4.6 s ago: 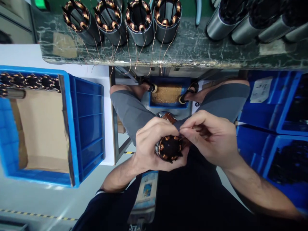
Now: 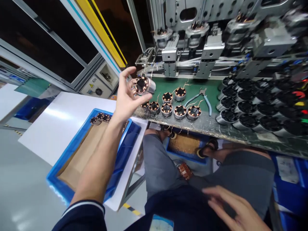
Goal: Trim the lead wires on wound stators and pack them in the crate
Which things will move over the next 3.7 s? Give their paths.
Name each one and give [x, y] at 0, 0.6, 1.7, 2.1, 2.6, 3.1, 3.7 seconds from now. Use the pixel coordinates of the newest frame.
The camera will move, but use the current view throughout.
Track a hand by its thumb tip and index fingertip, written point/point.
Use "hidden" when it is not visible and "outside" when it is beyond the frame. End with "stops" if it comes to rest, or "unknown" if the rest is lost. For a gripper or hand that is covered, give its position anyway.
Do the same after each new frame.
copper-wound stator: [142, 85] [182, 166] [200, 180] [190, 168] [189, 167] [200, 183] [197, 195]
left hand: [154, 96]/[145, 78] [199, 189]/[190, 164] [218, 217]/[210, 174] [201, 172]/[196, 168] [200, 165]/[191, 160] [220, 205]/[204, 160] [225, 227]/[210, 189]

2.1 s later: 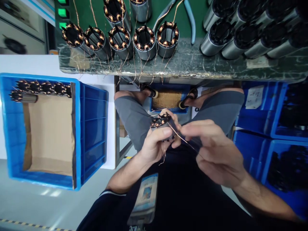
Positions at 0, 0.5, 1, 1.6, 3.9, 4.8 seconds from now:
copper-wound stator: [163, 126] [164, 124] [176, 137] [173, 151] [190, 141] [195, 163]
left hand: [175, 128]/[172, 123] [176, 118]/[167, 115] [196, 150]/[180, 111] [199, 169]/[186, 143] unknown
right hand: [195, 160]/[202, 168] [179, 166]/[190, 175] [178, 132]/[176, 127] [183, 142]/[181, 145] [200, 150]/[211, 160] [209, 172]/[218, 175]

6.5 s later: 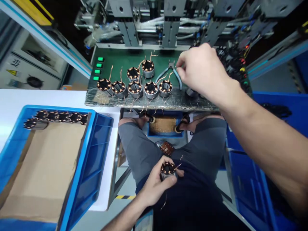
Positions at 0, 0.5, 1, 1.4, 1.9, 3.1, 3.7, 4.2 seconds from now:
copper-wound stator: [168, 171] [156, 171] [155, 150] [171, 153] [166, 156] [179, 158] [178, 161] [181, 160]
blue-handled wire cutters: [171, 71] [174, 49] [219, 149] [193, 156] [190, 159] [192, 147] [198, 163] [198, 161]
left hand: [177, 178]/[173, 168] [163, 179]/[161, 167] [171, 153]/[156, 139] [191, 157]/[177, 142] [185, 161]/[170, 144] [172, 172]/[176, 159] [196, 177]/[185, 162] [197, 170]/[181, 157]
right hand: [181, 70]/[178, 73] [177, 49]/[179, 58] [206, 165]/[199, 155] [190, 168]/[179, 147] [188, 166]/[176, 145] [180, 174]/[178, 151] [209, 168]/[185, 156] [203, 164]/[184, 153]

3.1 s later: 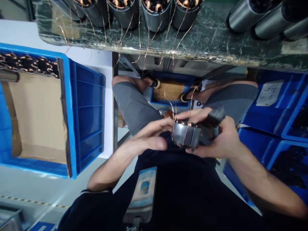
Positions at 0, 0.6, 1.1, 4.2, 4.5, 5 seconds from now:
copper-wound stator: [70, 8] [70, 8] hidden [74, 1] [73, 5] [151, 120]
copper-wound stator: [186, 134] [184, 137] [187, 135] [15, 78] stops
blue-handled wire cutters: [212, 123] [215, 146] [213, 142] [188, 133] [192, 139] [185, 124]
left hand: [174, 157]/[181, 135] [206, 161]/[193, 141] [207, 150]/[188, 132] outside outside/[57, 3] [180, 127]/[154, 117]
right hand: [184, 152]/[186, 126] [225, 150]/[196, 133] [217, 144]/[193, 128] [184, 139]/[177, 134] [188, 135]/[178, 129] [181, 136]/[174, 111]

